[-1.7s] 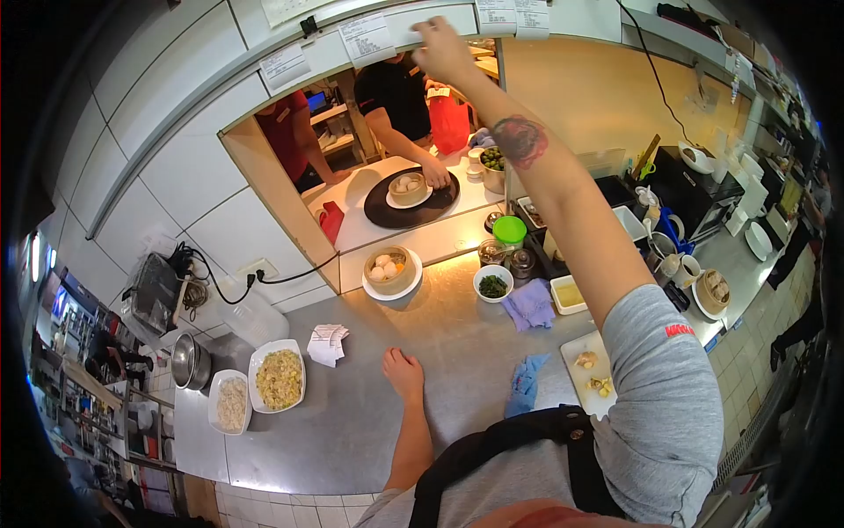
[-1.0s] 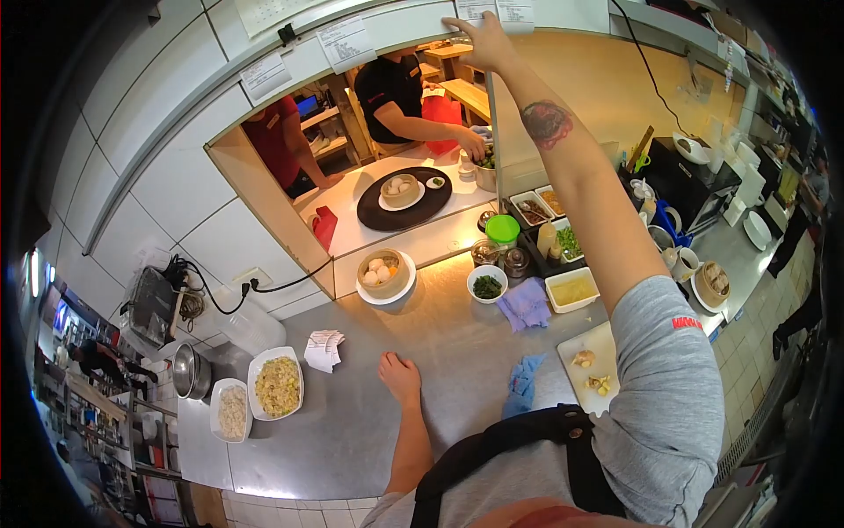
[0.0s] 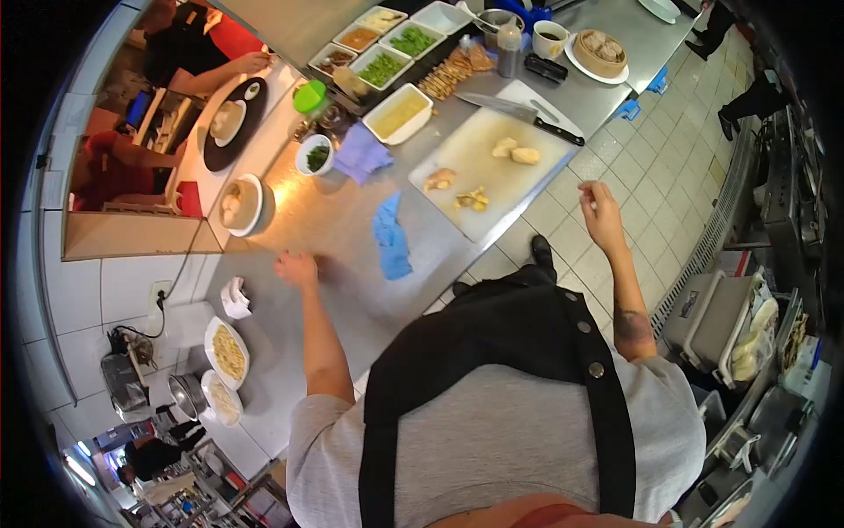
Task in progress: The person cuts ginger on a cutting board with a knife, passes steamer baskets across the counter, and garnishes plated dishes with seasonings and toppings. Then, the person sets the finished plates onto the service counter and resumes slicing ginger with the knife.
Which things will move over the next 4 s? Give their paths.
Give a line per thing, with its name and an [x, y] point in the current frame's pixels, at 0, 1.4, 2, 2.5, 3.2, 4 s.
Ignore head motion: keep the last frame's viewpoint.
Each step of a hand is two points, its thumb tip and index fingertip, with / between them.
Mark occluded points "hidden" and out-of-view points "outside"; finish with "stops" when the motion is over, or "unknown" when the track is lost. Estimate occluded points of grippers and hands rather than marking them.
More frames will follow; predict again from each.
black-handled chef's knife: [527, 115] [550, 160] [547, 162] stops
left hand: [302, 253]/[288, 252] [529, 171]/[512, 161] [517, 178]/[507, 168] [529, 172]/[519, 163] stops
right hand: [584, 198]/[585, 190] [593, 175]/[592, 167] [590, 173]/[587, 167] [594, 176]/[592, 167] stops

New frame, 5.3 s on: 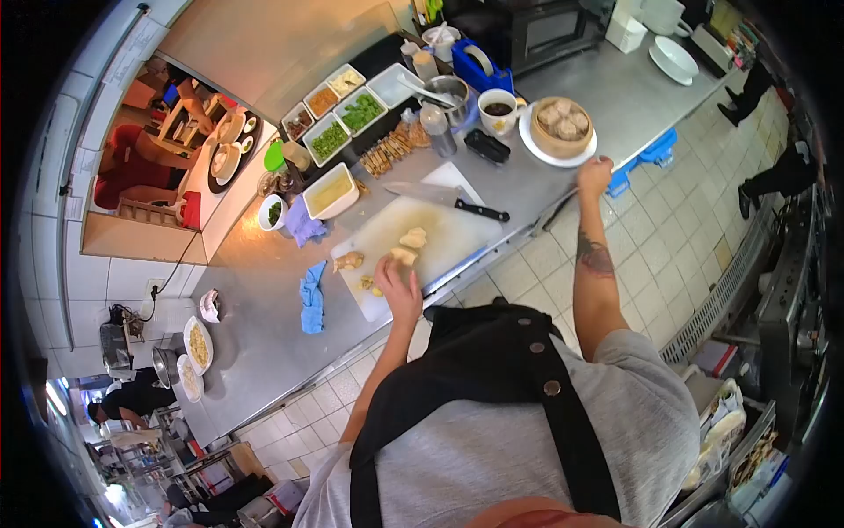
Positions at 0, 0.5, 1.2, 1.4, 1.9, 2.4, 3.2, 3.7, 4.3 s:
bamboo steamer of pork dumplings: [562, 125] [558, 120] [313, 282] [268, 303] [262, 322] [256, 310] [248, 291] stops
round white plate: [558, 135] [557, 130] [323, 283] [273, 309] [263, 328] [256, 315] [245, 296] stops
left hand: [412, 272]/[398, 262] [373, 311]/[361, 303] [276, 313]/[289, 308] [255, 316]/[270, 311] [258, 347]/[268, 337] [275, 340]/[279, 340] [264, 320]/[268, 319] stops
right hand: [592, 158]/[597, 157] [589, 135]/[596, 141] [353, 250]/[348, 247] [297, 277]/[295, 275] [289, 309]/[295, 305] [288, 301]/[296, 298] [284, 292]/[288, 293] [287, 275]/[298, 278] [285, 274]/[295, 278]

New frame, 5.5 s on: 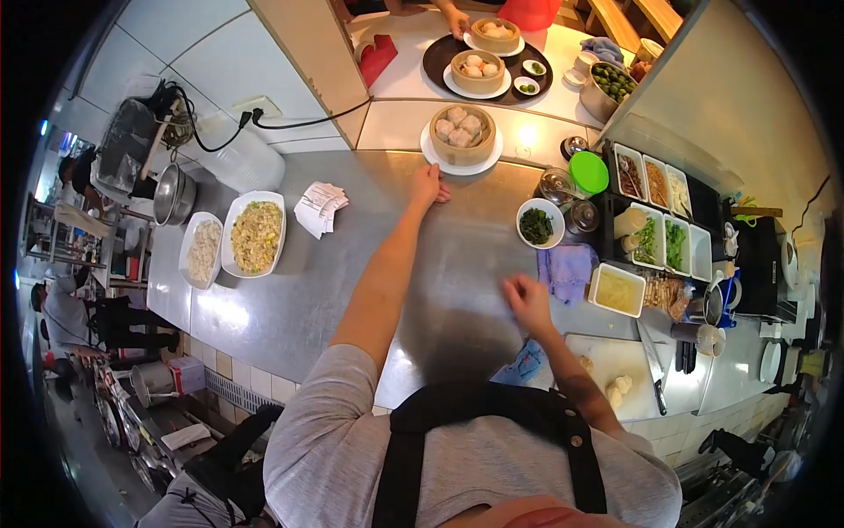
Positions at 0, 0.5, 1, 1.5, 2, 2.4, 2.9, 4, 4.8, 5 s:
bamboo steamer of pork dumplings: [462, 132] [461, 128] [461, 129] [461, 129] [461, 129] [472, 131] [437, 50] [495, 29] stops
round white plate: [462, 143] [454, 137] [454, 137] [454, 137] [454, 137] [454, 137] [454, 137] [454, 137] [526, 216] [667, 350]
bamboo steamer of white buns: [494, 34] [494, 34] [411, 70] [425, 61] [417, 86] [410, 84] [413, 90] [513, 52] stops
round white plate: [494, 44] [494, 44] [494, 44] [494, 44] [421, 99] [418, 95] [420, 99] [410, 67] [410, 67] hidden
left hand: [438, 168]/[442, 178] [433, 184]/[427, 184] [430, 180]/[424, 182] [427, 179]/[423, 181] [385, 124]/[400, 120] [391, 106]/[397, 100] [398, 107]/[401, 104] [386, 96]/[392, 93] [430, 301]/[422, 287] [429, 299]/[420, 283]
right hand: [510, 282]/[512, 291] [489, 119]/[490, 131] [459, 53]/[461, 70] [459, 55]/[468, 66] [454, 68]/[463, 76] [498, 135]/[505, 134] [460, 39]/[473, 52] [487, 91]/[500, 92] [560, 218]/[562, 207] [667, 342]/[669, 332]

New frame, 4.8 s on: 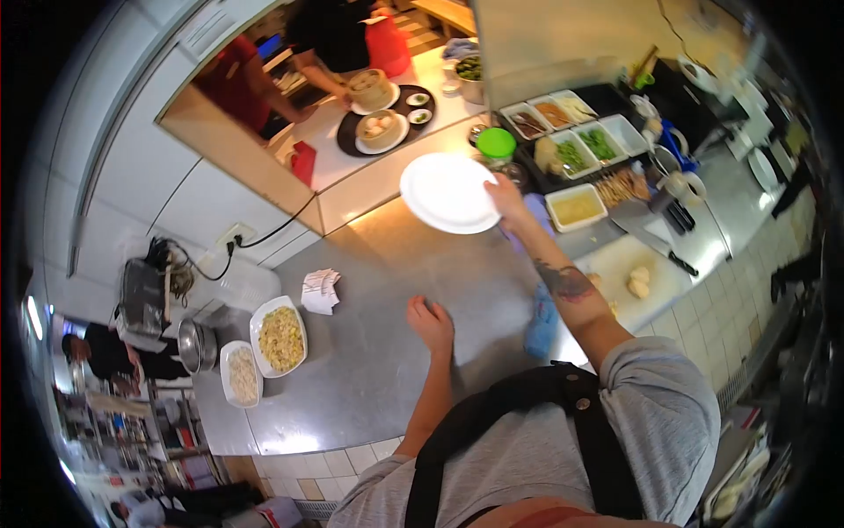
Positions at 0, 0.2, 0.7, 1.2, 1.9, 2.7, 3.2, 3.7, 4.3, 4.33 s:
round white plate: [451, 193] [612, 198] [784, 285] [792, 250] [781, 118] hidden hidden hidden hidden hidden
left hand: [435, 306]/[423, 298] [434, 306]/[420, 298] [475, 401]/[464, 412] [533, 373]/[517, 374] [667, 341]/[655, 336] [728, 320]/[727, 327] [740, 306]/[735, 315] [730, 301]/[727, 306] [728, 392]/[728, 389] [726, 397]/[725, 394]
right hand: [482, 183]/[481, 176] [629, 205]/[626, 198] [782, 305]/[782, 308] [788, 270]/[788, 272] [778, 128]/[778, 125] [730, 77]/[734, 79] [733, 78]/[734, 75] [751, 69]/[751, 68] [775, 205]/[770, 203] [773, 212]/[769, 210]

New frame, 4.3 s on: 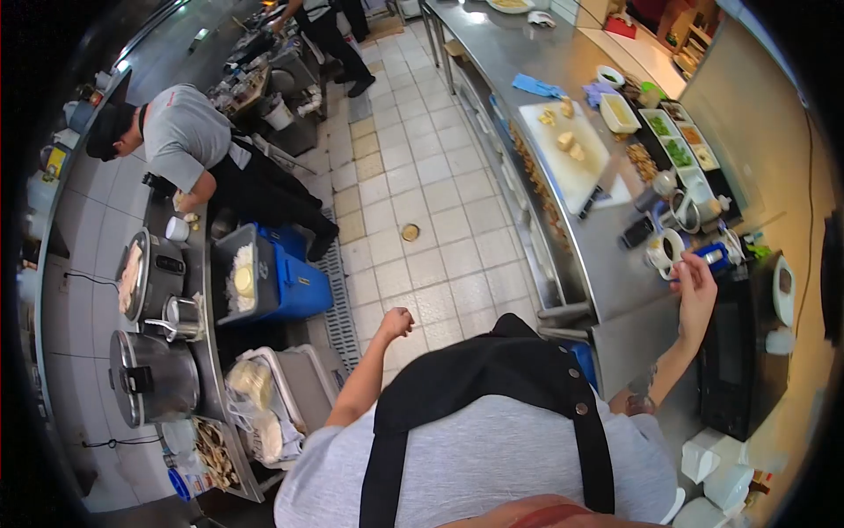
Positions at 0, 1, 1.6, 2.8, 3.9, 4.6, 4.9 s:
square white dish of meat and greens: outside outside outside [441, 2] [505, 63] [540, 69] [517, 62]
slim metal tongs: hidden hidden hidden hidden [609, 53] [685, 150] [702, 155]
left hand: [409, 317]/[412, 323] [356, 184]/[359, 190] [345, 74]/[346, 78] [412, 9]/[414, 11] [499, 63]/[505, 70] [517, 66]/[524, 69] [498, 66]/[501, 68]
right hand: [684, 265]/[684, 255] [401, 32]/[401, 33] [427, 2]/[430, 4] [433, 10]/[439, 13] [482, 72]/[497, 79] [689, 180]/[694, 178] [684, 198]/[690, 196]

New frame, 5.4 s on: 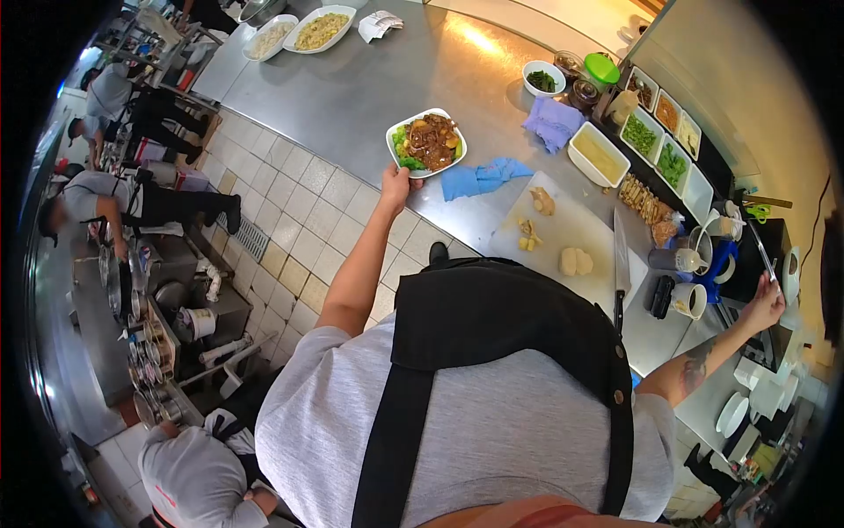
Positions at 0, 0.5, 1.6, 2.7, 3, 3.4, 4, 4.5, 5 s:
square white dish of meat and greens: [426, 143] [409, 118] [401, 112] [419, 114] [424, 117] [421, 117] [411, 113] [404, 115] [402, 115]
slim metal tongs: [762, 251] [469, 165] [413, 96] [455, 102] [678, 134] hidden hidden hidden hidden
blue cloth: [484, 178] [484, 178] [484, 178] [484, 178] [484, 178] [484, 178] [475, 184] [495, 134] [495, 135]
left hand: [407, 168]/[411, 162] [384, 137]/[394, 136] stops
right hand: [770, 278]/[772, 279] [506, 174]/[506, 163] [441, 106]/[446, 102] [470, 116]/[477, 114] [683, 154]/[688, 159] [714, 243]/[720, 247] [497, 162]/[500, 160] [469, 129]/[470, 133] [453, 122]/[459, 120]

